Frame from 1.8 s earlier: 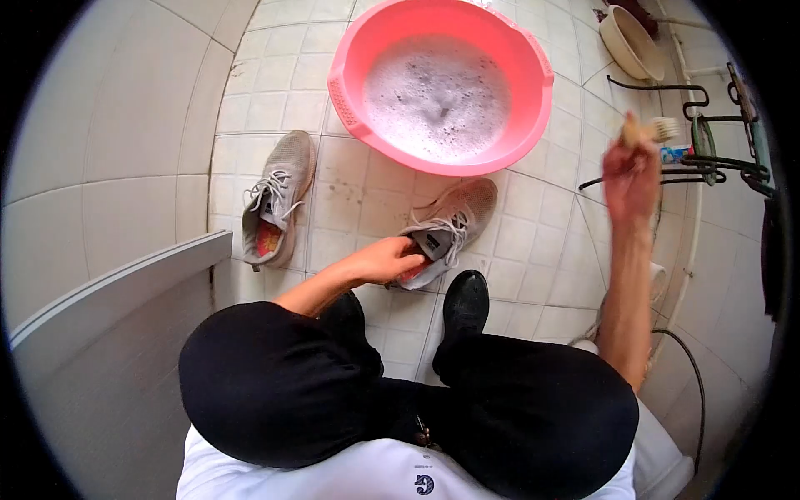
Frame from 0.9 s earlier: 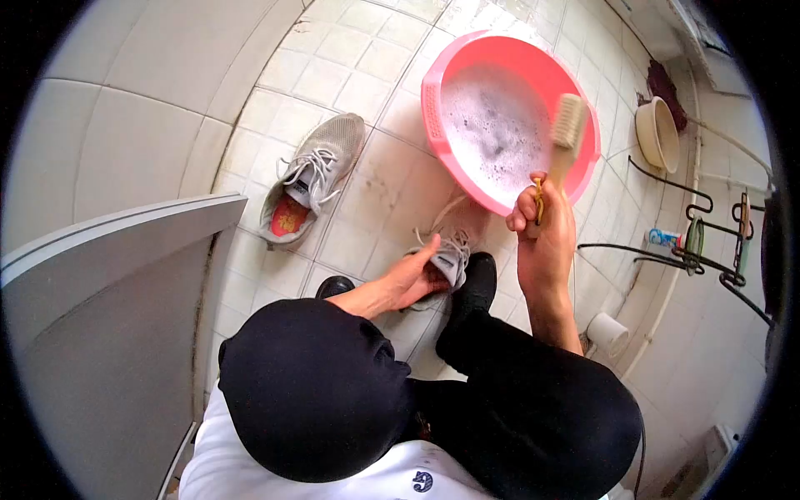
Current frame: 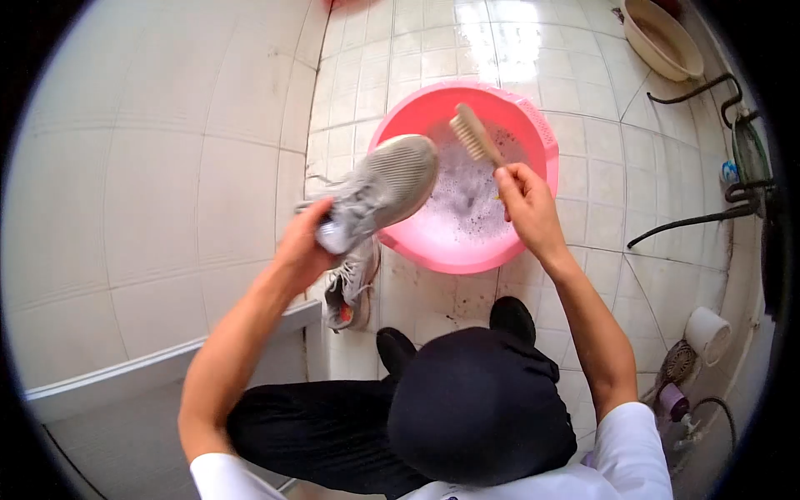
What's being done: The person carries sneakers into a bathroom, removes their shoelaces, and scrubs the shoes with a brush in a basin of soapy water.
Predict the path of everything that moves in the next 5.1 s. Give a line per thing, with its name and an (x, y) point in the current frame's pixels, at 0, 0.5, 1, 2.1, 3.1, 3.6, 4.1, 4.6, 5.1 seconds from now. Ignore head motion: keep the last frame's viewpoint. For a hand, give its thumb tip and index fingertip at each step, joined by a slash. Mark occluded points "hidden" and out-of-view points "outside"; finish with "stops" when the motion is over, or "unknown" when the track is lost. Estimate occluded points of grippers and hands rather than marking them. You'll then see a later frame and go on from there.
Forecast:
grey knit sneaker: (375, 195) (407, 196) (407, 202) (425, 207) (421, 205) (420, 199) (402, 195) (424, 180) (425, 216)
wooden scrubbing brush: (481, 142) (495, 156) (436, 174) (439, 169) (454, 167) (482, 161) (446, 170) (480, 156) (457, 183)
left hand: (332, 197)/(356, 196) (422, 150)/(446, 157) (413, 165)/(439, 159) (426, 180)/(442, 170) (417, 181)/(444, 170) (415, 165)/(447, 152) (417, 158)/(443, 154) (444, 198)/(433, 190) (439, 174)/(442, 181)
right hand: (504, 171)/(499, 178) (495, 176)/(503, 158) (450, 189)/(443, 171) (448, 183)/(439, 164) (450, 185)/(441, 163) (482, 169)/(477, 151) (461, 193)/(454, 176) (487, 161)/(484, 147) (466, 202)/(458, 183)

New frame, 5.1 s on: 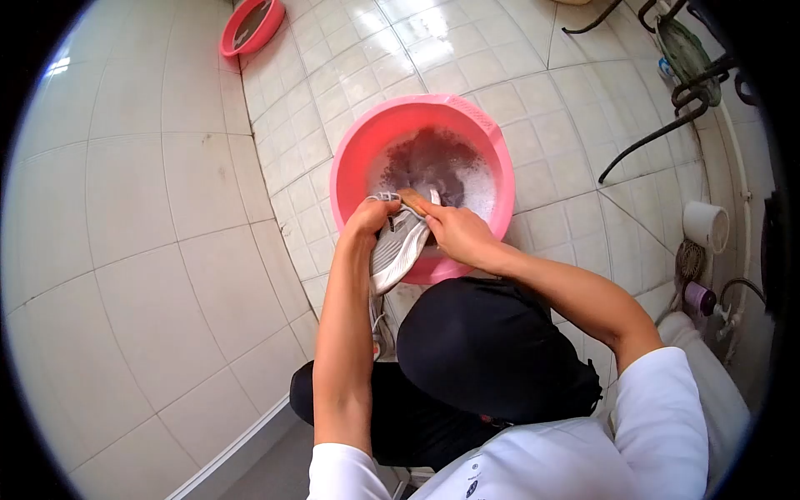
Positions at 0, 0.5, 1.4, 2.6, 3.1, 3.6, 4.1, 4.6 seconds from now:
grey knit sneaker: (400, 242) (390, 244) (397, 243) (414, 232) (417, 237) (415, 239) (410, 235) (416, 231)
wooden scrubbing brush: (416, 203) (425, 188) (428, 189) (448, 160) (405, 233) (396, 234) (399, 219) (425, 191)
left hand: (397, 198)/(402, 203) (379, 204)/(384, 206) (380, 206)/(390, 210) (390, 192)/(398, 199) (388, 193)/(397, 199) (383, 196)/(394, 201) (381, 198)/(393, 200) (389, 197)/(399, 201)
right hand: (432, 218)/(417, 202) (435, 192)/(424, 184) (439, 190)/(431, 178) (455, 172)/(448, 166) (446, 247)/(424, 229) (438, 246)/(413, 231) (436, 230)/(409, 211) (445, 203)/(431, 190)

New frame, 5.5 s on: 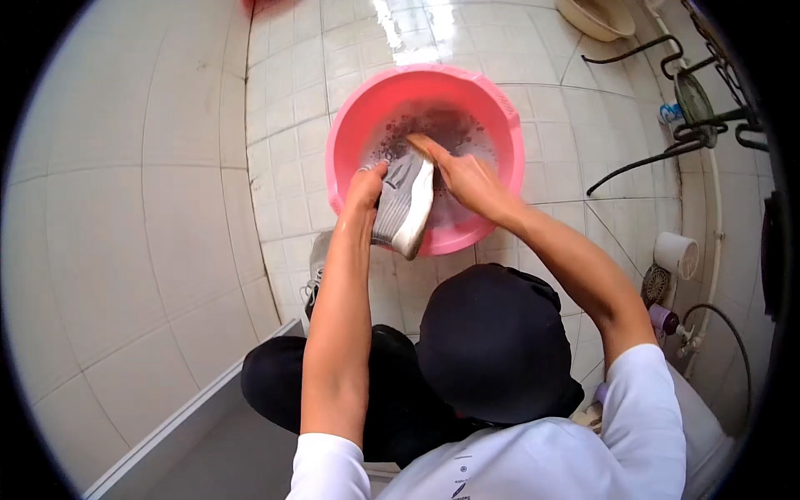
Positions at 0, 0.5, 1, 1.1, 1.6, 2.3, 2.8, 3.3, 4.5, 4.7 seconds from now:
wooden scrubbing brush: (426, 147) (428, 189) (417, 185) (409, 175) (443, 156) (419, 187) (448, 158) (429, 152) (425, 172) (420, 147)
right hand: (448, 162)/(429, 144) (457, 202)/(437, 181) (447, 205)/(423, 183) (447, 192)/(424, 172) (462, 174)/(452, 158) (449, 207)/(429, 187) (456, 160)/(442, 153) (439, 159)/(424, 144) (447, 187)/(431, 166) (436, 160)/(420, 145)

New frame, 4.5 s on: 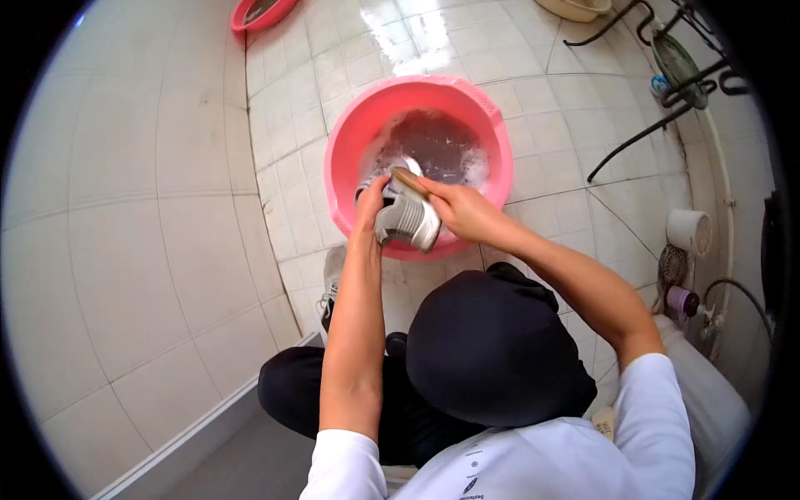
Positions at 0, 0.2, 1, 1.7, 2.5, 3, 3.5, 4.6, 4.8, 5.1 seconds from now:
grey knit sneaker: (404, 210) (405, 206) (407, 201) (408, 206) (413, 192) (416, 191) (419, 191) (421, 188) (413, 180) (406, 177)
wooden scrubbing brush: (412, 182) (408, 158) (430, 166) (419, 192) (435, 176) (443, 180) (437, 167) (424, 145) (432, 133) (435, 134)
left hand: (385, 176)/(393, 181) (386, 173)/(394, 178) (371, 169)/(386, 178) (369, 166)/(383, 180) (392, 174)/(403, 177) (392, 173)/(404, 176) (394, 174)/(409, 183) (400, 167)/(412, 178) (393, 164)/(406, 177) (394, 166)/(400, 178)
right hand: (435, 193)/(418, 176) (423, 169)/(407, 156) (442, 169)/(435, 164) (439, 198)/(417, 184) (458, 184)/(437, 167) (465, 188)/(429, 167) (458, 188)/(435, 159) (442, 154)/(430, 140) (448, 142)/(441, 132) (450, 142)/(444, 134)

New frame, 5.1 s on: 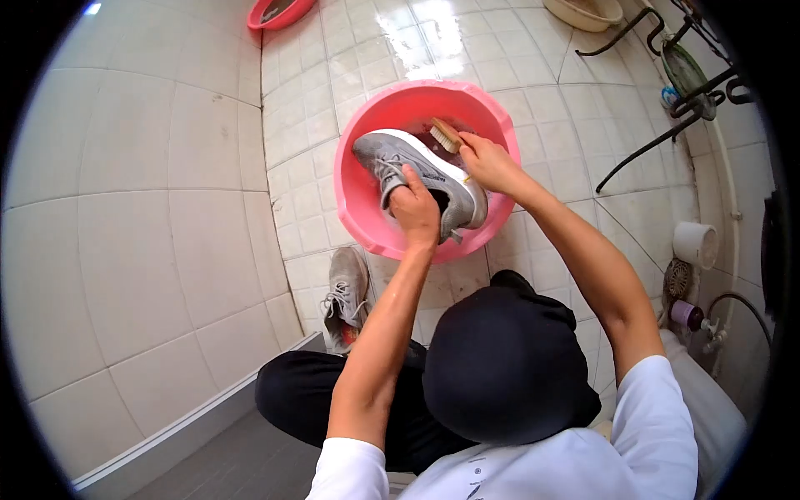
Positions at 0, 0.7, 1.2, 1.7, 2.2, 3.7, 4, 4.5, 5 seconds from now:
grey knit sneaker: (419, 177) (377, 163) (373, 163) (380, 185) (361, 195) (379, 192) (375, 196) (366, 196) (380, 194)
wooden scrubbing brush: (449, 137) (458, 153) (426, 172) (445, 159) (409, 167) (440, 159) (427, 172) (410, 179) (459, 143)
left hand: (408, 165)/(412, 179) (421, 166)/(405, 169) (415, 167)/(415, 178) (406, 171)/(426, 168) (395, 178)/(415, 178) (403, 178)/(427, 166) (397, 182)/(424, 172) stops
right hand: (463, 146)/(457, 138) (469, 163)/(463, 145) (435, 180)/(429, 169) (443, 181)/(447, 159) (422, 183)/(420, 164) (450, 168)/(443, 148) (431, 189)/(430, 173) (426, 191)/(419, 169) (459, 159)/(455, 146)

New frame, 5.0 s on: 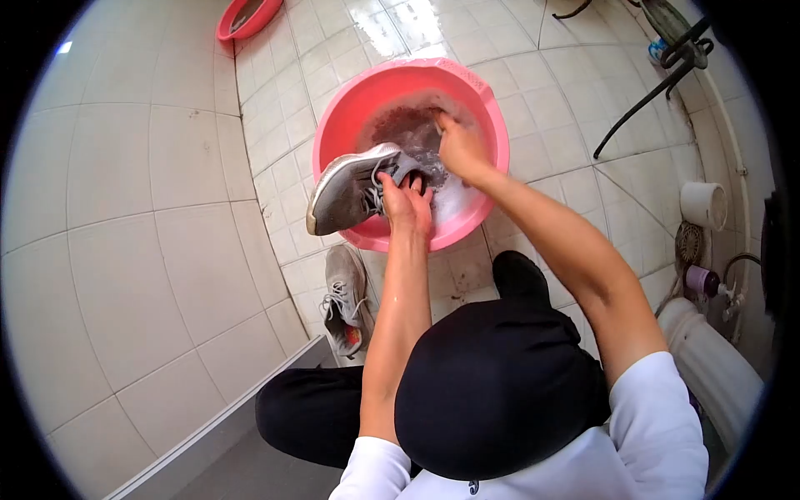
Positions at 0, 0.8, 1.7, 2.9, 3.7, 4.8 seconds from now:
grey knit sneaker: (362, 186) (357, 189) (346, 190) (355, 183) (335, 183) (336, 160)
wooden scrubbing brush: (439, 122) (392, 154) (383, 157) (446, 131) (369, 168) (363, 146)
left hand: (375, 171)/(403, 156) (372, 169)/(406, 152) (392, 176)/(391, 170) (389, 183)/(389, 175) (370, 178)/(382, 167) (378, 183)/(382, 168)
right hand: (441, 139)/(435, 126) (405, 168)/(392, 148) (394, 166)/(381, 151) (452, 162)/(448, 142) (393, 182)/(376, 161) (384, 174)/(366, 142)

